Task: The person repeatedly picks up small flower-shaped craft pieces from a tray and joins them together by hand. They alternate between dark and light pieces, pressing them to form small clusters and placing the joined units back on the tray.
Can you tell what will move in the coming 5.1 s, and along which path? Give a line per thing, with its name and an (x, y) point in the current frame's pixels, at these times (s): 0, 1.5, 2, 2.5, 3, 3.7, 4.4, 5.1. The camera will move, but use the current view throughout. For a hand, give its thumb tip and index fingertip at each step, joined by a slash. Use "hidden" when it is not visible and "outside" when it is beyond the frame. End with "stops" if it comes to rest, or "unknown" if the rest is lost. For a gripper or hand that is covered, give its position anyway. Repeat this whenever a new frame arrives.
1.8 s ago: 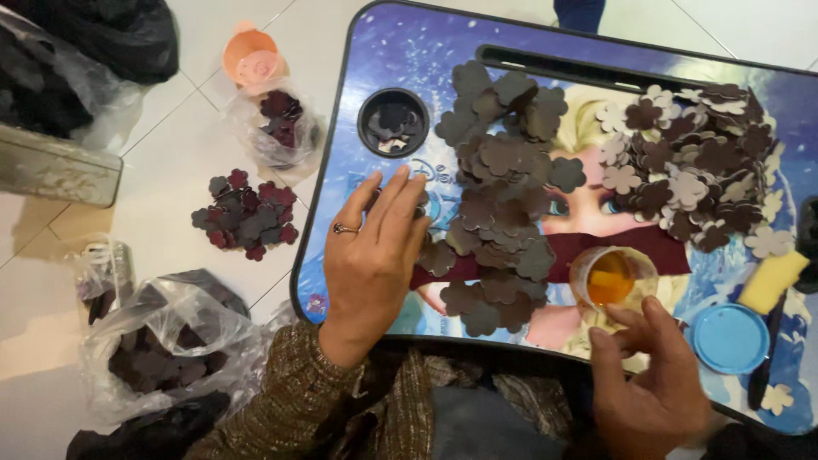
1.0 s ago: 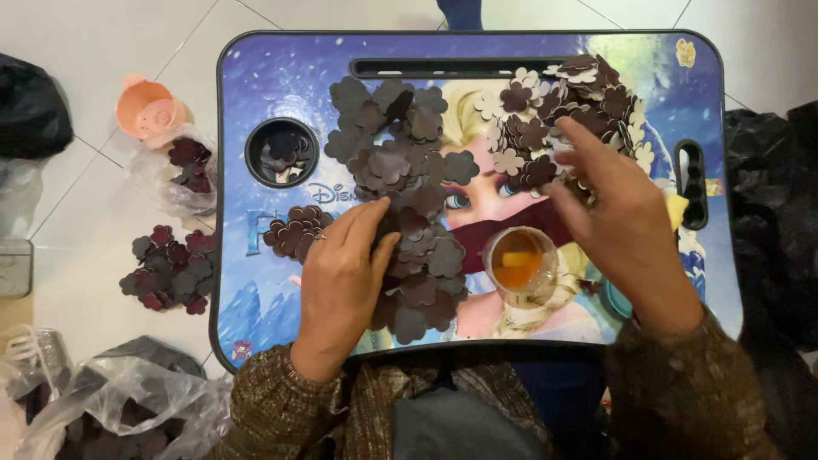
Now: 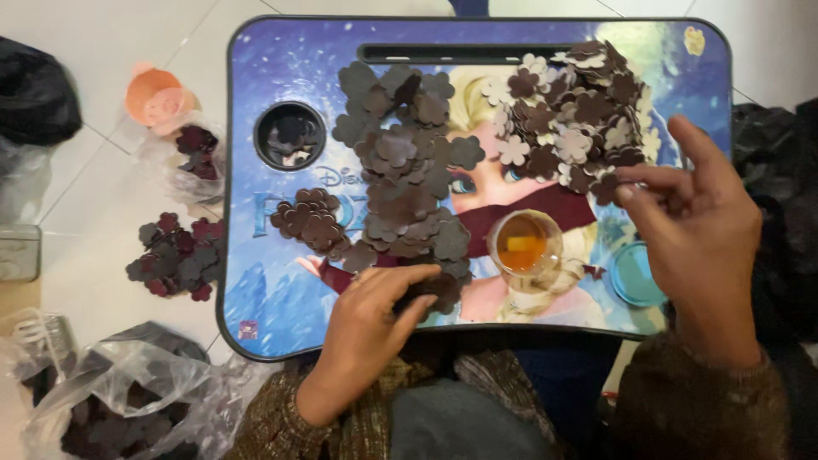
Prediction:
small brown flower cutout with white back: (610, 188) (457, 284) (459, 285) (478, 307) (479, 314) (476, 355) (477, 342) (474, 346)
left hand: (431, 299)/(433, 269) (445, 284)/(451, 256) (443, 278)/(448, 246) (461, 305)/(463, 257) (461, 311)/(463, 262) (458, 342)/(465, 286) (419, 303)/(414, 288) (427, 319)/(446, 289)
right hand: (623, 182)/(676, 112) (483, 248)/(508, 208) (495, 288)/(526, 253) (517, 332)/(494, 308) (509, 337)/(484, 312) (493, 351)/(514, 314) (498, 351)/(519, 306) (497, 352)/(511, 292)

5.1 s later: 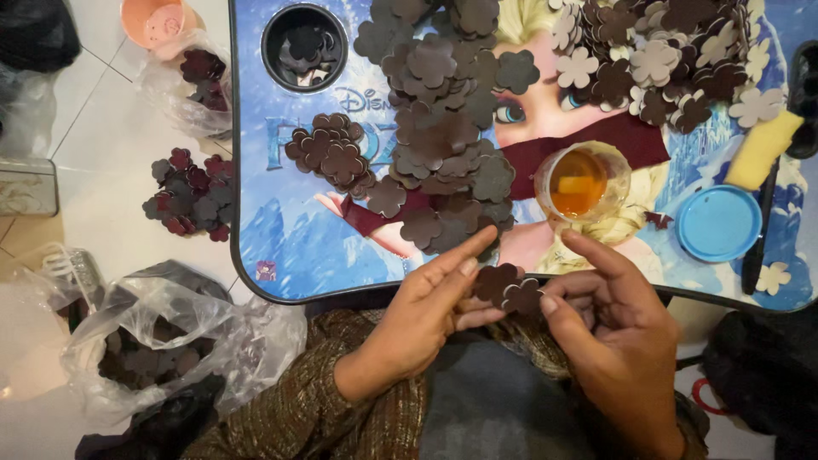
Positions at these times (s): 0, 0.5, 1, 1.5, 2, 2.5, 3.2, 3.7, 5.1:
small brown flower cutout with white back: (523, 298) (508, 288) (501, 290) (492, 287) (502, 297) (500, 299) (499, 299) (498, 299) (318, 188)
larger dark brown flower cutout: (496, 282) (500, 284) (496, 289) (491, 290) (500, 297) (499, 300) (496, 300) (498, 300) (318, 191)
left hand: (469, 266)/(489, 234) (477, 272)/(490, 233) (477, 276)/(483, 233) (488, 287)/(470, 226) (498, 300)/(460, 218) (496, 308)/(460, 223) (479, 287)/(453, 221) (486, 300)/(450, 218) (309, 179)/(229, 112)
right hand: (550, 305)/(571, 238) (534, 296)/(561, 231) (525, 295)/(551, 233) (545, 295)/(573, 233) (528, 304)/(553, 240) (519, 310)/(541, 245) (517, 303)/(542, 233) (545, 287)/(562, 229) (592, 75)/outside

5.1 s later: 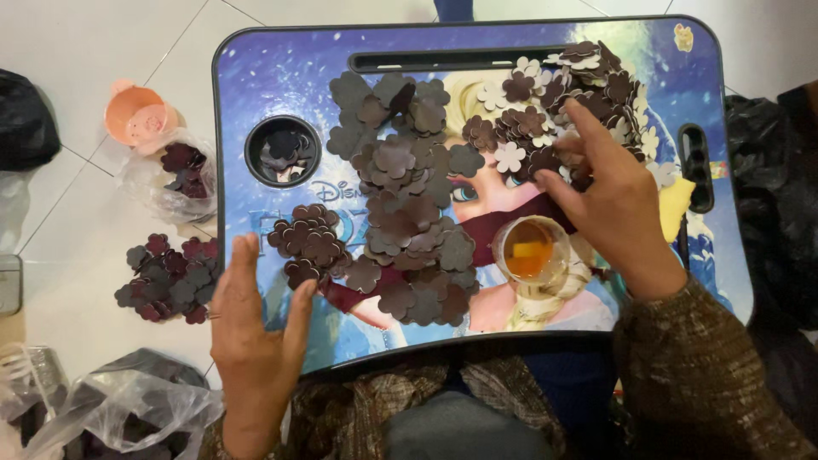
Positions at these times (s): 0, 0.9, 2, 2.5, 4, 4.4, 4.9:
small brown flower cutout with white back: (546, 162) (489, 358) (481, 354) (489, 380) (499, 351) (507, 352) (535, 369)
larger dark brown flower cutout: hidden hidden hidden hidden hidden (404, 282) (504, 355)
left hand: (309, 284)/(241, 238) (475, 362)/(467, 298) (460, 358)/(438, 291) (471, 375)/(448, 296) (413, 250)/(413, 245) (425, 273)/(409, 265) (481, 349)/(496, 318)
right hand: (541, 178)/(572, 102) (513, 387)/(525, 361) (522, 361)/(504, 347) (510, 381)/(533, 349) (517, 363)/(540, 317) (526, 365)/(554, 315) (556, 365)/(571, 308)

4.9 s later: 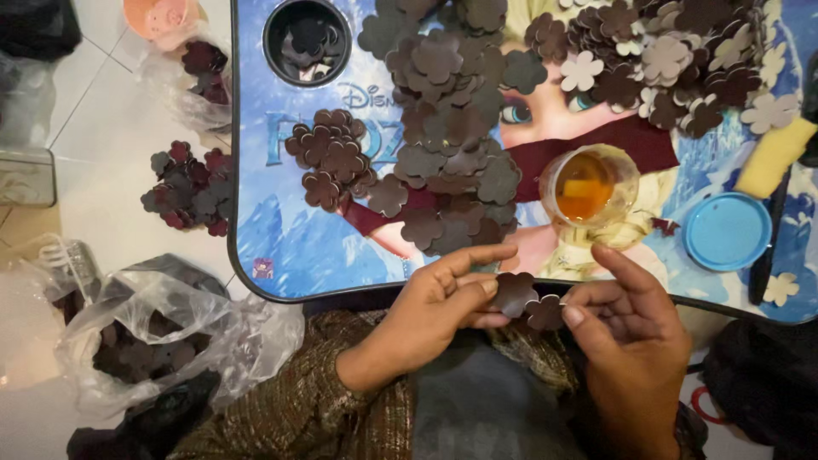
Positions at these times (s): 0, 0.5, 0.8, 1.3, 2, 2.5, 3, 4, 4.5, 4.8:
small brown flower cutout with white back: (546, 313) (518, 334) (511, 334) (508, 333) (504, 316) (510, 313) (508, 313) (505, 309) (501, 304) (480, 289)
larger dark brown flower cutout: (514, 294) (513, 330) (508, 332) (506, 331) (502, 316) (508, 313) (507, 313) (505, 310) (501, 305) (480, 291)
left hand: (488, 284)/(511, 254) (491, 296)/(514, 270) (489, 294)/(513, 268) (496, 302)/(505, 254) (497, 319)/(490, 241) (494, 312)/(478, 234) (491, 311)/(479, 234) (497, 312)/(493, 247) (492, 311)/(484, 243) (472, 296)/(462, 228)
right hand: (572, 313)/(602, 252) (540, 331)/(562, 254) (531, 330)/(556, 254) (527, 329)/(556, 256) (525, 328)/(563, 253) (524, 323)/(555, 253) (521, 321)/(553, 253) (523, 324)/(553, 253) (513, 321)/(549, 252) (517, 323)/(553, 246)

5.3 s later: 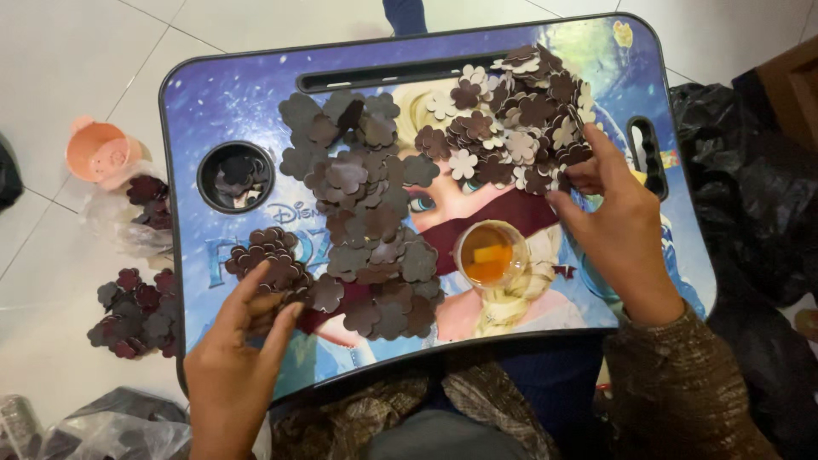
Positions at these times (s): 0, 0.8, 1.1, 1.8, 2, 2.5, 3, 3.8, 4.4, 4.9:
small brown flower cutout with white back: (286, 280) (303, 304) stops
larger dark brown flower cutout: (286, 282) (303, 306) stops
small brown flower cutout with white back: (564, 183) (478, 356) (440, 333) (432, 316) (439, 325) (451, 350) (449, 350) (477, 348) (482, 342) (490, 354)
left hand: (297, 312)/(261, 266) (466, 357)/(467, 342) (430, 336)/(430, 323) (421, 325)/(421, 296) (425, 336)/(416, 288) (433, 357)/(422, 298) (429, 353)/(412, 290) (364, 219)/(367, 194) (378, 186)/(374, 174) (425, 354)/(428, 320)
right hand: (551, 194)/(594, 119) (522, 351)/(541, 293) (489, 302)/(505, 261) (493, 322)/(508, 292) (497, 362)/(505, 338) (473, 377)/(453, 352) (497, 370)/(481, 356) (495, 358)/(523, 314) (500, 348)/(528, 313) (515, 361)/(543, 308)

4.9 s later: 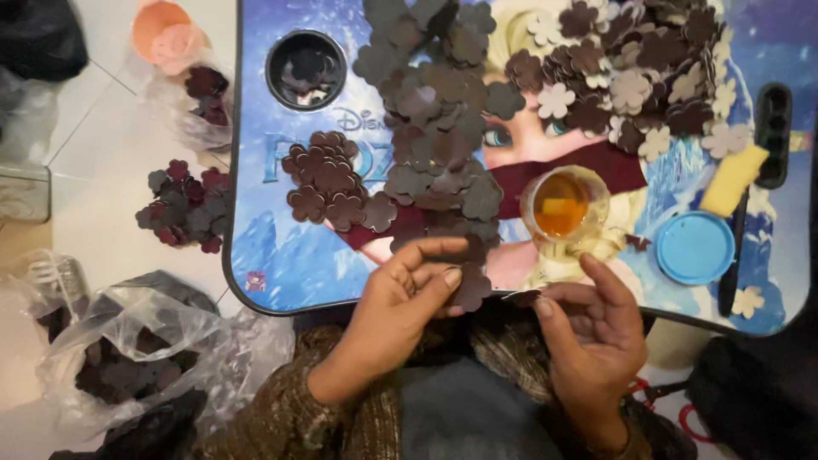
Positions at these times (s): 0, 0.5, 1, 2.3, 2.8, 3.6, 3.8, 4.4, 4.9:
small brown flower cutout with white back: (521, 296) (489, 305) (469, 292) (475, 299) (476, 302) (474, 299) (466, 299) hidden hidden
larger dark brown flower cutout: (468, 286) (470, 293) (464, 290) (473, 299) (475, 303) (473, 301) (464, 299) hidden hidden
left hand: (455, 280)/(464, 249) (438, 273)/(464, 251) (434, 270)/(458, 245) (461, 304)/(447, 237) (463, 305)/(449, 237) (459, 300)/(453, 237) (456, 297)/(454, 234) (360, 183)/(339, 131) (456, 151)/(456, 103)
right hand: (547, 308)/(592, 260) (509, 305)/(544, 245) (485, 293)/(518, 232) (492, 306)/(526, 245) (492, 308)/(521, 243) (477, 321)/(518, 243) (471, 322)/(520, 241) (581, 268)/(648, 210) (672, 130)/(748, 50)

